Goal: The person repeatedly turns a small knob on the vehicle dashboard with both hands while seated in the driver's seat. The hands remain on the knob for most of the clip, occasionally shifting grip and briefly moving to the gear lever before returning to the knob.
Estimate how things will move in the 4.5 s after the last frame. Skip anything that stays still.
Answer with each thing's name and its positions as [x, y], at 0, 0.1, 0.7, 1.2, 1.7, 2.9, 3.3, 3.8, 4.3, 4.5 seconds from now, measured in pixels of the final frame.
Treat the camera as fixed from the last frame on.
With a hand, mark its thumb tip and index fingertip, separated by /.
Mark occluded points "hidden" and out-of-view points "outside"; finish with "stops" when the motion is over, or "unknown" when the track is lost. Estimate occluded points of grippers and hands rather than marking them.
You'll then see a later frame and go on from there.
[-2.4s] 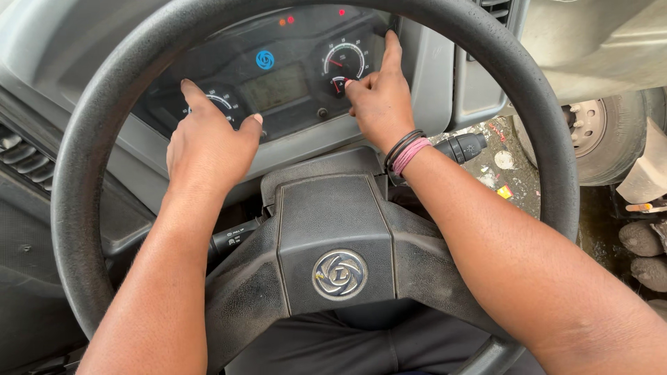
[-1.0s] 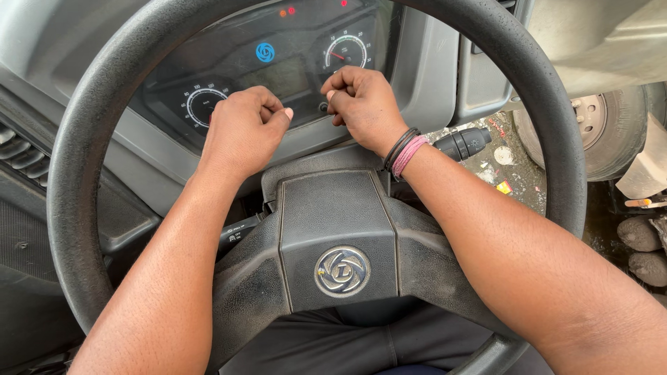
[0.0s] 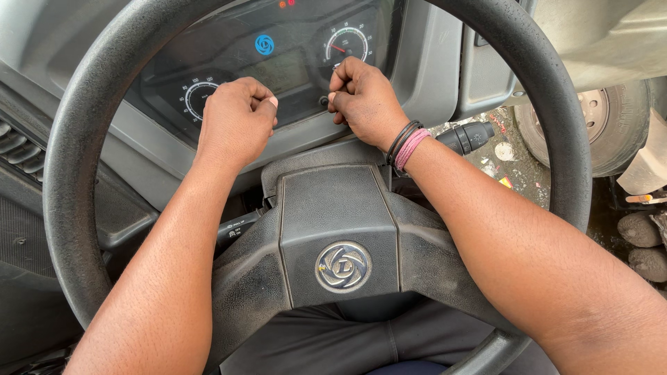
left hand: [271, 102]/[273, 105] [271, 102]/[273, 105] [271, 102]/[273, 105] [256, 93]/[260, 98] [260, 94]/[265, 102] [266, 96]/[270, 101] stops
right hand: [330, 92]/[334, 90] [330, 92]/[334, 91] [330, 90]/[336, 88] [369, 63]/[398, 29] [366, 72]/[393, 26] [365, 68]/[395, 20] [363, 68]/[387, 19] [360, 70]/[384, 19] [365, 69]/[388, 18] [358, 73]/[380, 20]

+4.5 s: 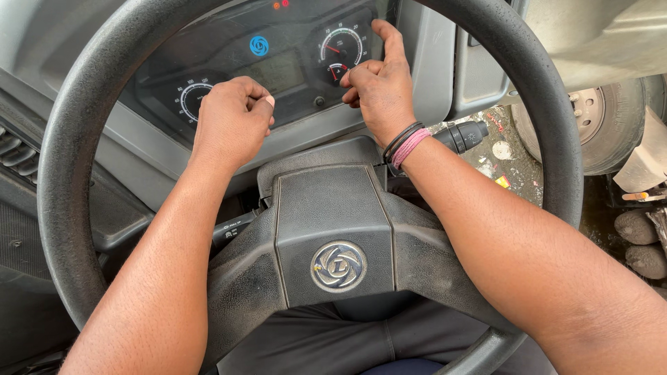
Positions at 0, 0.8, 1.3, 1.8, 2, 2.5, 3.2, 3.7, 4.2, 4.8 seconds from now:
left hand: [269, 100]/[270, 104] [233, 85]/[225, 72] [228, 86]/[221, 73] [233, 86]/[227, 73] [235, 85]/[229, 74] [240, 84]/[239, 80] [242, 84]/[243, 82] [242, 83]/[242, 82] [246, 85]/[247, 83] [298, 103]/[303, 92]
right hand: [356, 74]/[377, 22] [361, 75]/[388, 31] [364, 73]/[390, 38] [354, 74]/[387, 37] [340, 77]/[357, 39] [360, 72]/[390, 48] [359, 73]/[385, 42] [363, 75]/[390, 43] [342, 82]/[351, 42] [319, 101]/[318, 103]

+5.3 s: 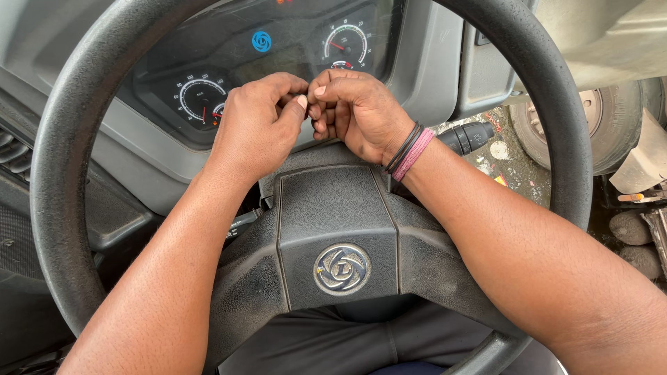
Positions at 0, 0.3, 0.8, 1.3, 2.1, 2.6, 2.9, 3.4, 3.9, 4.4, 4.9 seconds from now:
left hand: [301, 96]/[307, 88] [300, 95]/[305, 96] [253, 98]/[259, 94] [259, 109]/[252, 119] [265, 118]/[262, 123] [267, 115]/[260, 126] [267, 115]/[260, 127] [267, 116]/[258, 127] [270, 112]/[264, 122] [269, 112]/[261, 129] [267, 112]/[259, 138]
right hand: [318, 87]/[318, 98] [319, 86]/[315, 96] [343, 70]/[356, 69] [333, 72]/[330, 80] [316, 78]/[319, 75] [316, 78]/[320, 74] [315, 81]/[319, 71] [312, 84]/[322, 87] [314, 82]/[323, 67] [311, 84]/[323, 92] [318, 75]/[324, 94]

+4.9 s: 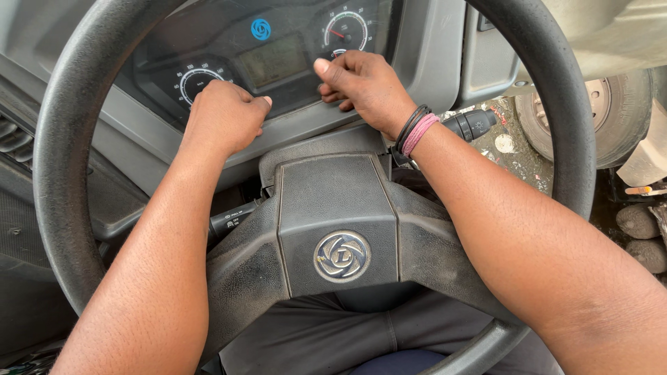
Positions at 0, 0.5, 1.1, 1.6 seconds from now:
left hand: [267, 101]/[259, 128] [260, 94]/[254, 115] stops
right hand: [318, 63]/[325, 83] [319, 66]/[322, 72] [318, 71]/[324, 89] [330, 96]/[330, 86]

